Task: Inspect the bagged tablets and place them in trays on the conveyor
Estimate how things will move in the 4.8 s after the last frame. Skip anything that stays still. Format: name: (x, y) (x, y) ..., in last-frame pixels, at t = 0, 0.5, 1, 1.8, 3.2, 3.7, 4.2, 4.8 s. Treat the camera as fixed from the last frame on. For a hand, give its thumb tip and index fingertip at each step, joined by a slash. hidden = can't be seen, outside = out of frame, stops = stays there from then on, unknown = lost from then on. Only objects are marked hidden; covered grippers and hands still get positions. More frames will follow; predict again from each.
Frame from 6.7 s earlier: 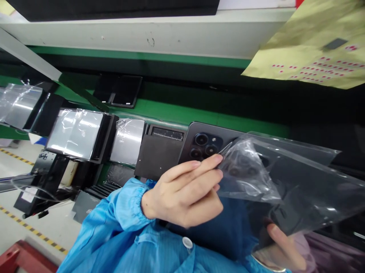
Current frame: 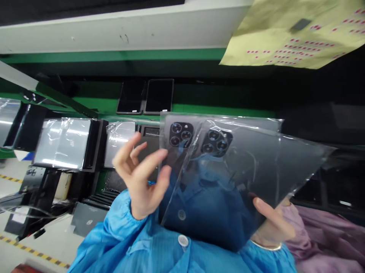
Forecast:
pair of bagged grey tablets: (220, 178) (219, 182) (216, 183) (218, 174) (195, 182) (196, 185) (201, 181) (225, 192)
left hand: (166, 162)/(161, 151) (187, 151)/(179, 136) (221, 194)/(226, 204) (241, 209)/(246, 211) unknown
right hand: (252, 195)/(263, 189) (246, 198)/(262, 186) (250, 200)/(258, 188) (252, 198)/(260, 181) (210, 184)/(216, 168) (219, 173)/(206, 171) (223, 191)/(221, 170) (235, 204)/(252, 194)

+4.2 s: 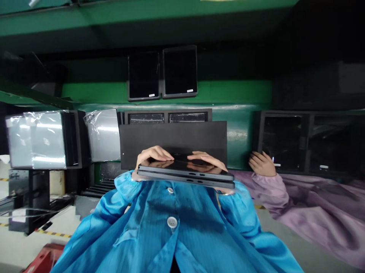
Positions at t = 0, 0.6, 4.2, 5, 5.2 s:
pair of bagged grey tablets: (185, 173) (208, 189) (162, 193) (222, 196) (232, 190)
left hand: (160, 171)/(165, 161) (171, 178)/(159, 150) (176, 208)/(182, 203) (153, 186)/(149, 166) (144, 204)/(146, 184)
right hand: (209, 180)/(206, 159) (218, 199)/(237, 191) (185, 189)/(180, 179) (256, 175)/(257, 179) (255, 161)/(252, 167)

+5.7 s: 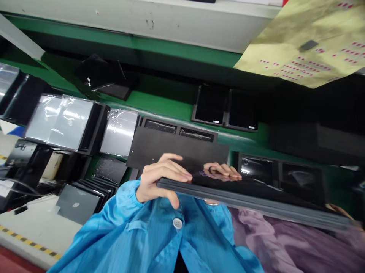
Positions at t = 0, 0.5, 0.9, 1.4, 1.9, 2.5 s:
pair of bagged grey tablets: (237, 197) (198, 165) stops
left hand: (179, 203)/(183, 174) (182, 156)/(179, 146) (172, 164)/(162, 146) (173, 163)/(162, 151) (172, 163)/(164, 145) (172, 165)/(162, 149)

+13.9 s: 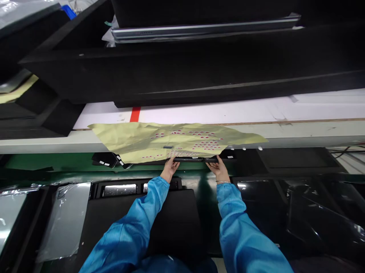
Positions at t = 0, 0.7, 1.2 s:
pair of black-screened tablets: (202, 157) (201, 163) (202, 169)
left hand: (172, 154)/(173, 155) (169, 159)/(167, 156) (130, 160)/(128, 160)
right hand: (217, 155)/(213, 156) (214, 168)/(214, 170) (219, 181)/(221, 179)

